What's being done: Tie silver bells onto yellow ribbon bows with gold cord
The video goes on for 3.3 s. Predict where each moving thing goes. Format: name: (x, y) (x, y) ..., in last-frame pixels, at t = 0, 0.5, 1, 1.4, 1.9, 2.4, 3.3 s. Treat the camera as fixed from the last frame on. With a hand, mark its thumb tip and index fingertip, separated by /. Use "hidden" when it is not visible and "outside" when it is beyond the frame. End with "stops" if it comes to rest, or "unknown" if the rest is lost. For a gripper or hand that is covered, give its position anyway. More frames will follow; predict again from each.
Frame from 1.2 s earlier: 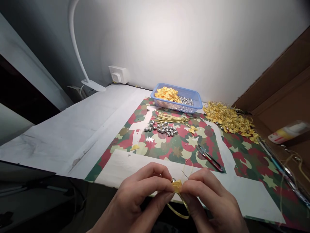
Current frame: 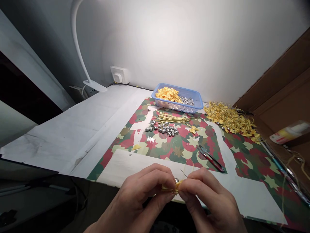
left hand: (168, 189)/(178, 200) (168, 184)/(173, 192) (170, 193)/(180, 198) (167, 191)/(178, 202) (165, 189)/(178, 200) (167, 185)/(176, 203) (168, 190)/(178, 200)

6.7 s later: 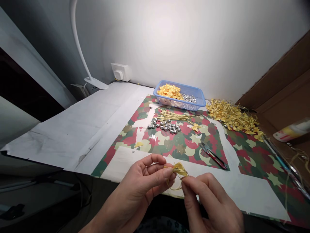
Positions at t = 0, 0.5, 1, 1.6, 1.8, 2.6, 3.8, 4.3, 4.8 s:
yellow ribbon bow with silver bell and gold cord: (179, 170) (180, 171) (180, 172) (179, 174) (179, 175) (179, 175) (179, 175) (177, 179) (179, 176)
left hand: (175, 168)/(165, 164) (176, 169)/(166, 167) (178, 171)/(168, 171) (178, 172)/(169, 173) (177, 173)/(168, 171) (177, 173)/(168, 173) (177, 174)/(167, 176) (178, 175)/(169, 178) (178, 177)/(170, 173)

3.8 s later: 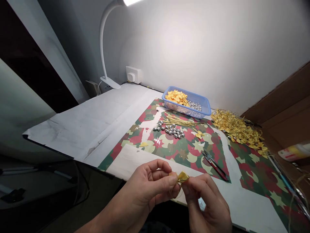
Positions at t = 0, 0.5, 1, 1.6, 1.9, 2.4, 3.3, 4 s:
yellow ribbon bow with silver bell and gold cord: (183, 177) (180, 181) (183, 178) (187, 183) (184, 185) (184, 183) (180, 179) (176, 174)
left hand: (182, 176)/(171, 176) (182, 176)/(173, 178) (183, 178)/(175, 174) (185, 180)/(186, 185) (186, 184)/(187, 190) (185, 185)/(183, 187) (180, 183)/(178, 184) (175, 177)/(172, 176)
right hand: (188, 184)/(183, 191) (187, 183)/(184, 195) (187, 183)/(184, 191) (191, 188)/(191, 180) (189, 191)/(186, 188) (190, 188)/(194, 193) (190, 188)/(183, 189) (190, 189)/(177, 177)

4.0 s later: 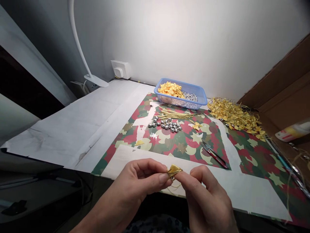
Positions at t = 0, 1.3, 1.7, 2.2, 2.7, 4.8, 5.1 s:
left hand: (173, 175)/(169, 174) (176, 180)/(171, 182) (175, 181)/(171, 182) (176, 179)/(174, 180) (177, 180)/(177, 184) (175, 174)/(176, 179) (176, 177)/(176, 179)
right hand: (189, 185)/(175, 175) (187, 185)/(177, 184) (188, 186)/(176, 183) (187, 186)/(176, 181) (184, 183)/(177, 188) unknown

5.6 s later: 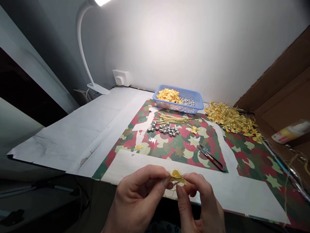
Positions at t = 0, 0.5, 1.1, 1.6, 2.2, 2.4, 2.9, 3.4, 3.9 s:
yellow ribbon bow with silver bell and gold cord: (176, 177) (177, 175) (178, 178) (175, 183) (175, 184) (175, 182) (171, 172) (172, 179) (175, 177)
left hand: (171, 179)/(172, 181) (176, 177)/(175, 178) (177, 178)/(177, 182) (170, 174)/(174, 177) (177, 185)/(176, 180) (172, 184)/(172, 174) (169, 177)/(169, 170) (173, 182)/(172, 180) (175, 184)/(172, 182)
right hand: (183, 187)/(179, 178) (181, 186)/(175, 176) (183, 185)/(176, 176) (184, 185)/(180, 177) (186, 188)/(177, 183) (185, 186)/(187, 171) (187, 176)/(178, 166) (179, 180)/(174, 176) (180, 175)/(175, 171)

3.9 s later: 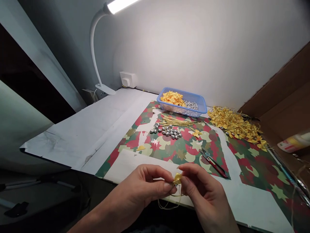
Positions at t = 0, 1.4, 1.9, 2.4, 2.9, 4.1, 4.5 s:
yellow ribbon bow with silver bell and gold cord: (177, 179) (170, 171) (165, 162) (170, 171) (172, 175) (172, 172) (172, 169)
left hand: (177, 186)/(174, 184) (172, 174)/(168, 172) (166, 163)/(162, 162) (167, 170)/(159, 169) (176, 176)/(170, 174) (168, 179)/(167, 168) (167, 177)/(166, 165)

